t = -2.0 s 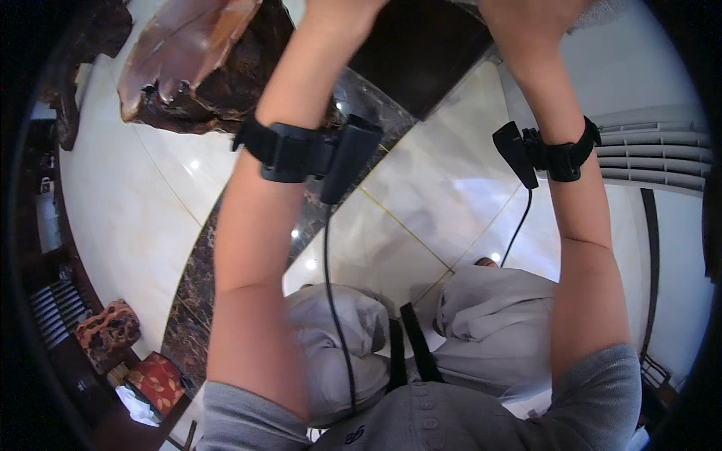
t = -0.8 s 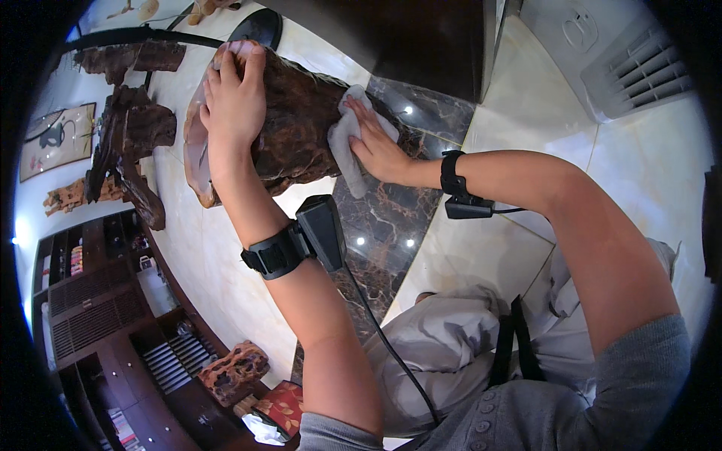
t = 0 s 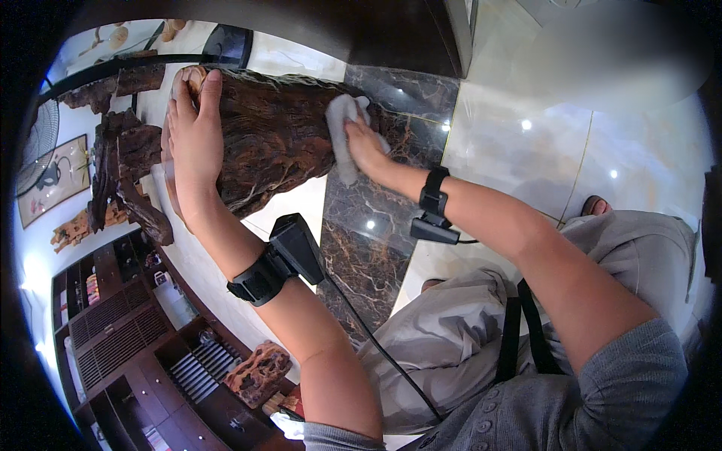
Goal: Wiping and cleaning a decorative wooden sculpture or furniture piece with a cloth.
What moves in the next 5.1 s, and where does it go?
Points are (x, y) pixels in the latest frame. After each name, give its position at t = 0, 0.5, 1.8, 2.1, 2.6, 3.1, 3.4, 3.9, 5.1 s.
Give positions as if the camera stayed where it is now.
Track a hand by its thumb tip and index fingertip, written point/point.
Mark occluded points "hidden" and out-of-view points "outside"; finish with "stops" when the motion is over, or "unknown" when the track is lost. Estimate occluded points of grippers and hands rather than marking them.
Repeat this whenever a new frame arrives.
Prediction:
grey cleaning cloth: (346, 133) (314, 112) (358, 117) (348, 126) (290, 130) (352, 136) (337, 146) (279, 154) (350, 117)
polished wooden stump stool: (265, 135) (255, 137) (256, 133) (253, 134) (254, 129) (264, 128) (258, 136) (228, 169) (220, 197)
left hand: (214, 71)/(187, 71) (205, 73)/(176, 80) (199, 76)/(172, 84) (200, 72)/(171, 79) (211, 69)/(185, 72) (216, 72)/(182, 79) (211, 73)/(180, 81) (161, 211)/(162, 197) (163, 177)/(178, 180)
right hand: (349, 116)/(349, 106) (318, 98)/(314, 82) (358, 90)/(351, 91) (347, 108)/(353, 98) (281, 155)/(283, 99) (344, 147)/(355, 108) (332, 146)/(348, 118) (275, 190)/(263, 129) (340, 106)/(331, 87)

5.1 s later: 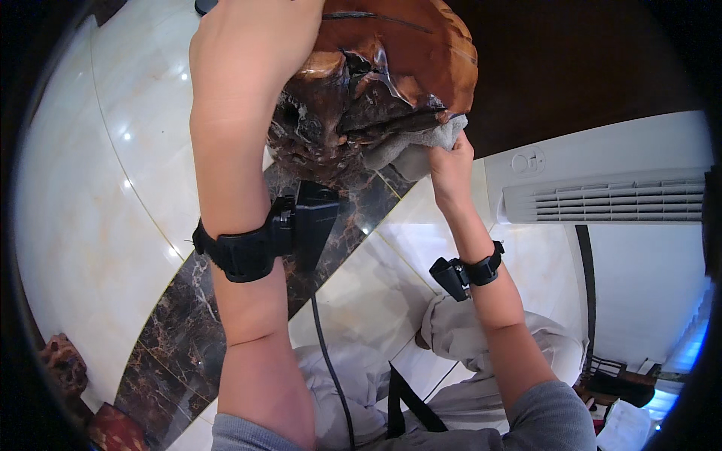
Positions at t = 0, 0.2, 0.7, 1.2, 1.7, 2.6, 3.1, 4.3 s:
grey cleaning cloth: (415, 144) (402, 156) (350, 128) (385, 187) (444, 113) (265, 102) (261, 94) (263, 110)
polished wooden stump stool: (367, 85) (376, 84) (351, 68) (351, 68) (351, 68) (348, 64) (348, 56) (337, 68)
left hand: outside outside outside/(191, 5) outside (493, 132)/(385, 61) (211, 66)/(200, 76) (218, 61)/(221, 55) (231, 66)/(252, 61)
right hand: (423, 132)/(426, 115) (417, 127)/(414, 109) (368, 157)/(333, 128) (385, 181)/(366, 151) (489, 92)/(453, 44) (474, 28)/outside (475, 14)/outside (471, 16)/(422, 3)

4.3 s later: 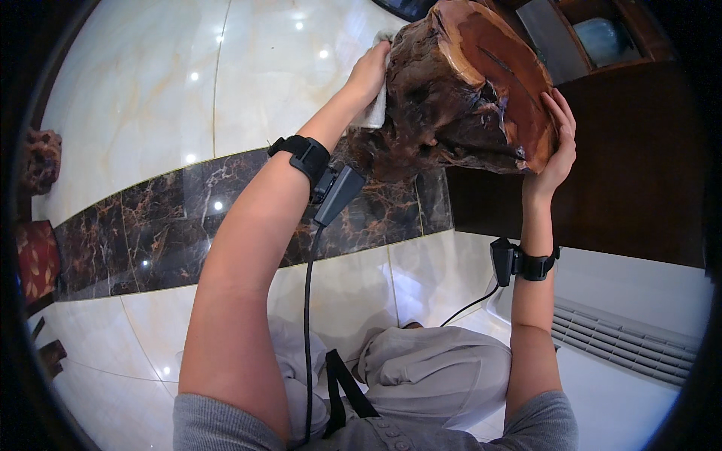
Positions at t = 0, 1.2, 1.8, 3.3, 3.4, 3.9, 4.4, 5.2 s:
grey cleaning cloth: (376, 90) (364, 124) (356, 124) (394, 54) (392, 54) (394, 66) (379, 22) (348, 75)
polished wooden stump stool: (457, 99) (454, 105) (455, 109) (469, 104) (470, 104) (483, 103) (478, 86) (481, 86)
left hand: (381, 41)/(393, 50) (366, 74)/(368, 84) (358, 73)/(359, 83) (422, 10)/(414, 13) (426, 11)/(415, 10) (399, 16)/(403, 17) outside (355, 19)/(377, 25)
right hand: (570, 123)/(543, 94) (570, 118)/(542, 91) (486, 158)/(544, 112) (511, 159)/(531, 122) (509, 157)/(530, 122) (516, 160)/(536, 128) (493, 151)/(524, 123) (491, 152)/(523, 124)

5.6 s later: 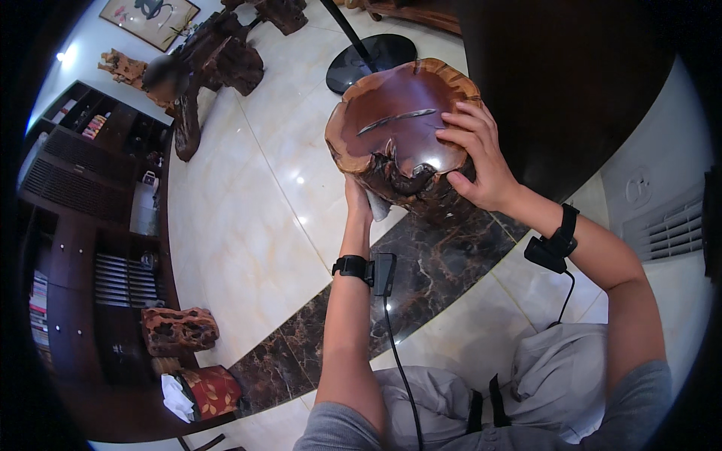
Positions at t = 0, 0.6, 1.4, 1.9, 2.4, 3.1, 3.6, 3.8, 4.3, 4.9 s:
grey cleaning cloth: (376, 203) (406, 218) (339, 146) (380, 196) (346, 174) (444, 150) (501, 84) (470, 87) (479, 189) (470, 103)
polished wooden stump stool: (407, 142) (409, 152) (407, 152) (403, 155) (411, 155) (340, 138) (412, 141) (413, 139) (414, 138) (409, 145)
left hand: (347, 161)/(362, 151) (375, 194)/(392, 185) (302, 133)/(324, 115) (350, 157)/(371, 146) (311, 150)/(333, 128) (346, 100)/(373, 88) (319, 125)/(326, 122) (325, 124)/(332, 122) (328, 126)/(335, 126) (322, 129)/(331, 125)

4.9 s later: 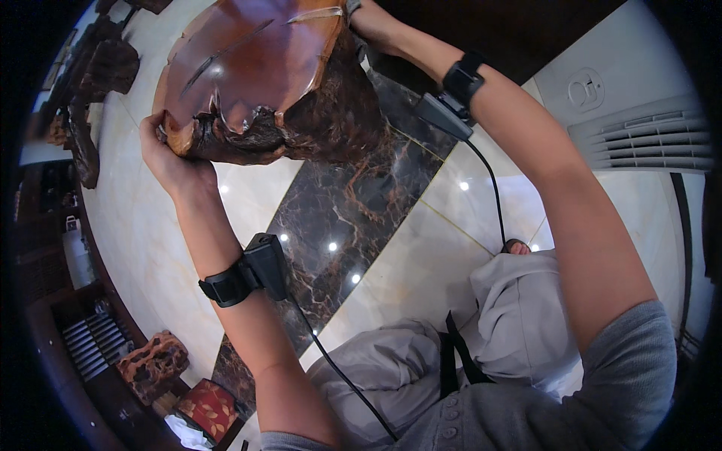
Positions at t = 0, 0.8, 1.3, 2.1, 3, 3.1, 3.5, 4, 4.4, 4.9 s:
grey cleaning cloth: (353, 11) (370, 51) (358, 29) (339, 60) (350, 83) (348, 75) (298, 18) (330, 41) (362, 97) (340, 40)
polished wooden stump stool: (273, 81) (266, 87) (266, 90) (261, 97) (254, 93) (254, 95) (246, 101) (254, 99) stops
left hand: (155, 109)/(167, 98) (132, 121)/(154, 99) (176, 89)/(146, 114) (134, 103)/(159, 102) (130, 109)/(158, 102) (131, 110)/(158, 102) (128, 110)/(152, 105) (128, 109)/(145, 108) (128, 109)/(145, 108) (132, 100)/(152, 99)
right hand: (332, 12)/(316, 7) (367, 33)/(347, 28) outside/(309, 2) (352, 78)/(340, 55) (369, 121)/(338, 76) (362, 115)/(336, 64) (347, 5)/outside (307, 1)/(286, 22) (354, 65)/(349, 72) outside/(280, 9)

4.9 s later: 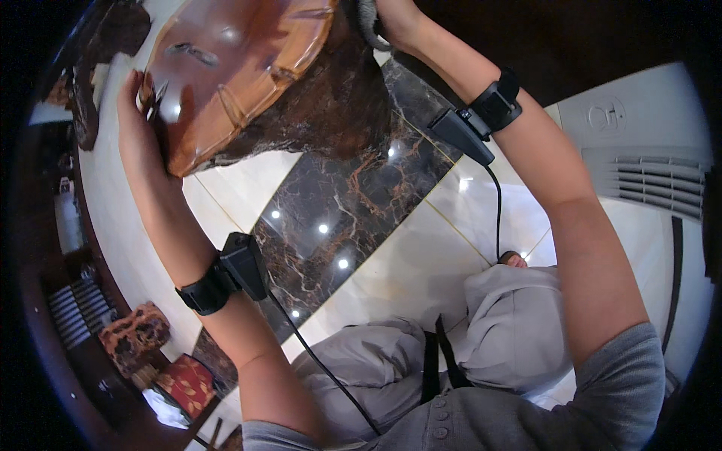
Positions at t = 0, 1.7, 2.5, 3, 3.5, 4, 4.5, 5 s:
grey cleaning cloth: (370, 25) (359, 144) (285, 101) (331, 129) (358, 66) (381, 113) (306, 129) (329, 139)
polished wooden stump stool: (265, 79) (291, 81) (299, 84) (297, 75) (296, 97) (312, 96) (299, 77) (304, 92)
left hand: (133, 66)/(156, 65) (152, 51)/(163, 55) (157, 44)/(165, 56) (157, 50)/(161, 58) (152, 52)/(170, 50) (154, 48)/(158, 54) (156, 49)/(158, 55) (157, 57)/(161, 64)
right hand: outside (373, 154)/(359, 146) (294, 136)/(251, 149) (361, 126)/(319, 140) (354, 124)/(334, 105) (402, 123)/(366, 130) (332, 138)/(290, 147) (351, 146)/(314, 151)

